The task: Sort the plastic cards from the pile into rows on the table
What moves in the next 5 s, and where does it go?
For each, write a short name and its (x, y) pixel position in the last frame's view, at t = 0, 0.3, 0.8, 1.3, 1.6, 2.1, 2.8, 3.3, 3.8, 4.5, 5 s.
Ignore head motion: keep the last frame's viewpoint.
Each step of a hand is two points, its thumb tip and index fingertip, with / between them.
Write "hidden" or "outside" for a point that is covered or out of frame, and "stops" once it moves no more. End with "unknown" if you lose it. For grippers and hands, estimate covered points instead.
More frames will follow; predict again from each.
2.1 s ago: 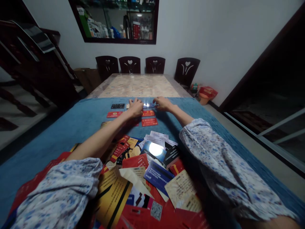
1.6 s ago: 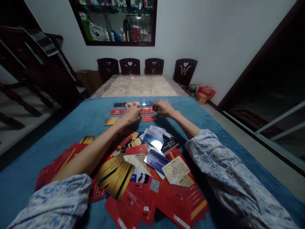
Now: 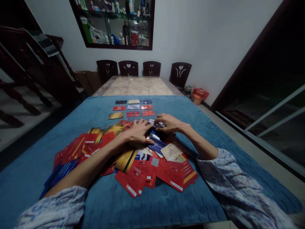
blue plastic card: (157, 146) (155, 141) (152, 135) (153, 131) (153, 129) (153, 130) (155, 124) (152, 120) (151, 119) (152, 120) (152, 121)
left hand: (153, 142)/(155, 128) (151, 134)/(152, 126) (147, 127)/(150, 125) (148, 129)/(152, 128) (149, 134)/(151, 129) (148, 133)/(149, 131) (149, 129)/(148, 128) (144, 123)/(144, 124) (145, 122)/(145, 124) (143, 122)/(149, 114) (143, 125)/(148, 117)
right hand: (156, 129)/(154, 127) (156, 131)/(154, 128) (154, 139)/(151, 128) (158, 131)/(153, 127) (157, 134)/(152, 127) (157, 133)/(153, 127) (152, 128)/(151, 123) (154, 124)/(151, 119) (156, 120)/(154, 120) stops

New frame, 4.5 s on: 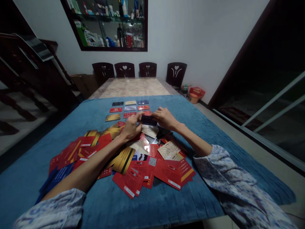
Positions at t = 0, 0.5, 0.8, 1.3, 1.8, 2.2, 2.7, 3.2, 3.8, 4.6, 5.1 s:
blue plastic card: (149, 120) (149, 122) (149, 122) (149, 121) (149, 121) (147, 122) (147, 121) (147, 117) (145, 109) (144, 103) (144, 102)
left hand: (140, 123)/(145, 114) (140, 126)/(145, 117) (141, 126)/(145, 118) (140, 126)/(144, 119) (142, 127)/(145, 118) (142, 128)/(144, 119) (141, 128)/(143, 122) (140, 123)/(142, 119) (138, 115)/(141, 112) (139, 107)/(141, 104) (139, 106)/(140, 104)
right hand: (152, 118)/(149, 118) (152, 120)/(149, 120) (152, 121)/(149, 119) (153, 127)/(148, 118) (155, 127)/(148, 117) (154, 127)/(150, 118) (155, 127)/(150, 119) (153, 122)/(149, 116) (151, 115)/(148, 109) (149, 107)/(146, 102) (149, 105)/(146, 102)

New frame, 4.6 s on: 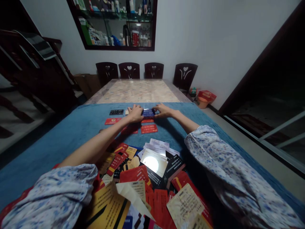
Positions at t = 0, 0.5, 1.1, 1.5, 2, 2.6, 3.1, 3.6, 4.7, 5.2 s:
glossy black card with gold lettering: (154, 162) (154, 162) (154, 162) (154, 162) (154, 162) (154, 162) (154, 162) (154, 162) (158, 157) (159, 150)
left hand: (142, 117)/(144, 114) (142, 115)/(144, 112) (141, 116)/(143, 114) (142, 116)/(144, 112) (141, 116)/(144, 112) (144, 124)/(147, 120) (144, 140)/(150, 137) (152, 157)/(153, 158) (154, 156)/(152, 155) (153, 149)/(152, 152)
right hand: (154, 117)/(151, 110) (154, 114)/(151, 109) (153, 114)/(150, 111) (153, 114)/(152, 114) (154, 115)/(151, 110) (156, 114)/(153, 115) (158, 130)/(155, 130) (162, 142)/(160, 145) (160, 158)/(155, 148) (164, 147)/(157, 147)

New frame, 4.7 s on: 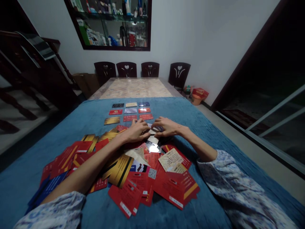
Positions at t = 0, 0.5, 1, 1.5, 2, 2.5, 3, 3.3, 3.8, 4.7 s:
glossy black card with gold lettering: (153, 134) (154, 130) (153, 123) (153, 120) (149, 122) (148, 123) stops
left hand: (150, 134)/(149, 135) (149, 129)/(149, 133) (145, 125)/(147, 129) (144, 125)/(148, 124) (145, 125)/(148, 122) (144, 127)/(147, 125) (143, 127)/(147, 123) (142, 127)/(147, 122) stops
right hand: (155, 136)/(151, 130) (158, 129)/(153, 129) (156, 123)/(156, 124) (156, 118)/(154, 117) (151, 123)/(149, 122) (153, 124)/(149, 123) (156, 125)/(150, 121) (158, 127)/(150, 121) (159, 127)/(150, 120) (157, 129)/(150, 119)

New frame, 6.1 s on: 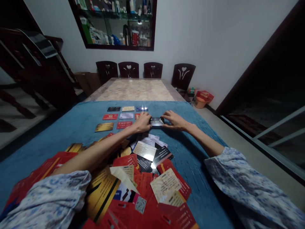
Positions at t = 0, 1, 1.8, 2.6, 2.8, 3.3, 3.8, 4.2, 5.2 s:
glossy black card with gold lettering: (156, 122) (156, 109) stops
left hand: (150, 126)/(152, 121) (151, 112)/(152, 111) (150, 112)/(153, 108) (150, 110)/(153, 108) (149, 109)/(152, 108) (146, 115)/(150, 117) (143, 133)/(145, 135) (141, 145)/(142, 147) (143, 155)/(143, 153)
right hand: (162, 126)/(159, 119) (160, 112)/(159, 109) (159, 111)/(157, 108) (159, 111)/(157, 108) (160, 110)/(158, 108) (161, 112)/(158, 112) (157, 124)/(155, 126) (153, 137)/(150, 138) (150, 156)/(148, 149)

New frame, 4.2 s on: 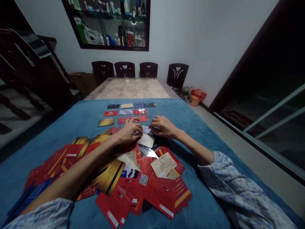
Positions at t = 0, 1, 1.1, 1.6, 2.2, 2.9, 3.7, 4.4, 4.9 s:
glossy black card: (146, 141) (146, 140) (146, 139) (148, 135) (149, 131) (148, 127) (150, 129) stops
left hand: (141, 136)/(142, 138) (144, 144)/(143, 143) (144, 144)/(143, 143) (145, 136)/(145, 137) (142, 131)/(145, 132) (141, 129)/(143, 129) (139, 127)/(143, 126) (140, 131)/(147, 126) (140, 132)/(147, 126)
right hand: (151, 129)/(149, 130) (149, 144)/(147, 139) (148, 146)/(148, 140) (154, 139)/(149, 138) (155, 133)/(153, 134) (154, 128)/(154, 129) (150, 125)/(150, 125) (151, 129)/(149, 126) (156, 134)/(151, 126)

